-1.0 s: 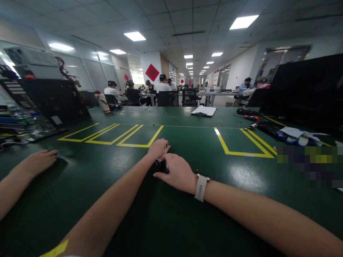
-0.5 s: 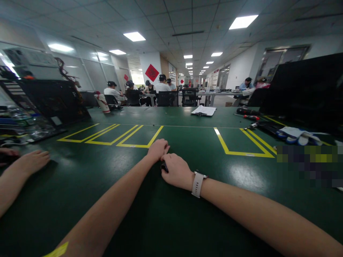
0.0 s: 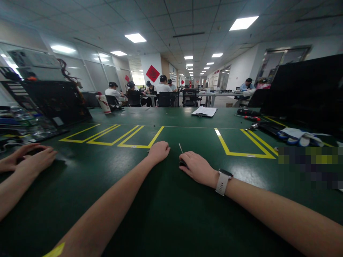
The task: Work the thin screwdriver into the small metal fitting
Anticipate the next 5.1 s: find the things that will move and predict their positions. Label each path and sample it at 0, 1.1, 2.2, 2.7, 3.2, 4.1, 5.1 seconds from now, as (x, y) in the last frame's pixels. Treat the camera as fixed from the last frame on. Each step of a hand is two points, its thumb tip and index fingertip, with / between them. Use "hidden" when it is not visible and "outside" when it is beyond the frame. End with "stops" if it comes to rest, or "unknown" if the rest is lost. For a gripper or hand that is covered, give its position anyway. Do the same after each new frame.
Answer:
small cylindrical metal fitting: hidden hidden (197, 175) (192, 171) (196, 172) (203, 179) (202, 181)
thin purple-handled screwdriver: hidden hidden (224, 175) (225, 178) (229, 182) (235, 217) (234, 220)
motor rotor with thin shaft: (183, 160) (233, 144) (212, 128) stops
left hand: (169, 147)/(166, 150) (225, 208)/(218, 206) (202, 186)/(203, 173) (196, 180)/(199, 165) (199, 178)/(200, 165) (206, 181)/(208, 171) (207, 181)/(208, 171)
right hand: (181, 168)/(180, 163) (227, 144)/(229, 142) (214, 169)/(218, 178) (212, 178)/(216, 188) (218, 180)/(214, 182) (219, 205)/(214, 207) (220, 206)/(215, 210)

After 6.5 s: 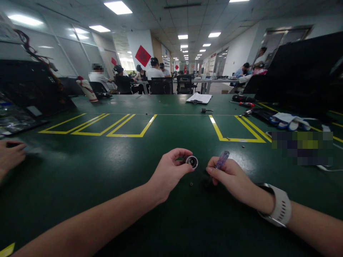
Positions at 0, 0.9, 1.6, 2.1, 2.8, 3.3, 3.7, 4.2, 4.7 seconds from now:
thin purple-handled screwdriver: (219, 165) (216, 180) (222, 165) (220, 164) (221, 162) (230, 188) (224, 190) (223, 197) (223, 200)
left hand: (196, 167)/(193, 155) (195, 165)/(193, 154) (194, 163)/(190, 153) (192, 162)/(189, 153) (193, 161)/(191, 151) (194, 165)/(192, 153) (197, 168)/(197, 158) (195, 167)/(196, 161) (195, 167)/(196, 160)
right hand: (207, 168)/(211, 177) (200, 178)/(200, 191) (205, 162)/(198, 173) (203, 162)/(204, 166) (209, 168)/(207, 172) (212, 174)/(205, 176) (207, 176)/(200, 176) (206, 180)/(197, 179) (206, 181)/(197, 181)

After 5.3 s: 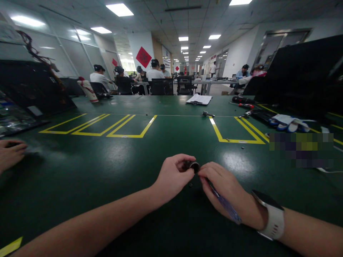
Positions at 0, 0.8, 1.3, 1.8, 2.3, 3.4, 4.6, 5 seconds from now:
small cylindrical metal fitting: (193, 167) (192, 165) (192, 167) (192, 168) (191, 168) (193, 167) (190, 157) (191, 157)
thin purple-handled screwdriver: (219, 197) (225, 170) (221, 189) (218, 196) (219, 194) (219, 192) (218, 184) (232, 189)
left hand: (196, 172)/(197, 160) (195, 167)/(194, 156) (194, 166)/(195, 159) (194, 166)/(195, 159) (194, 165)/(196, 160) (194, 168)/(195, 157) (194, 164)/(190, 152) (193, 159)/(192, 150)
right hand: (204, 182)/(198, 183) (205, 165)/(203, 168) (204, 176)/(198, 178) (204, 180)/(194, 180) (203, 179)/(196, 178) (203, 180)/(196, 180) (205, 187)/(202, 191) (209, 177)/(206, 184)

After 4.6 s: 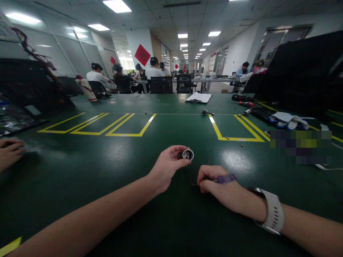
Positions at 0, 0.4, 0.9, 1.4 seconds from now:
small cylindrical metal fitting: (188, 155) (188, 155) (195, 164) (194, 166)
thin purple-handled screwdriver: (215, 181) (229, 186) (222, 184) (222, 188)
left hand: (191, 162)/(187, 149) (190, 157)/(189, 147) (198, 166)/(192, 158) (197, 165)/(196, 158)
right hand: (202, 184)/(199, 189) (206, 175)/(203, 181) (204, 171)/(200, 173) (203, 173)/(198, 176)

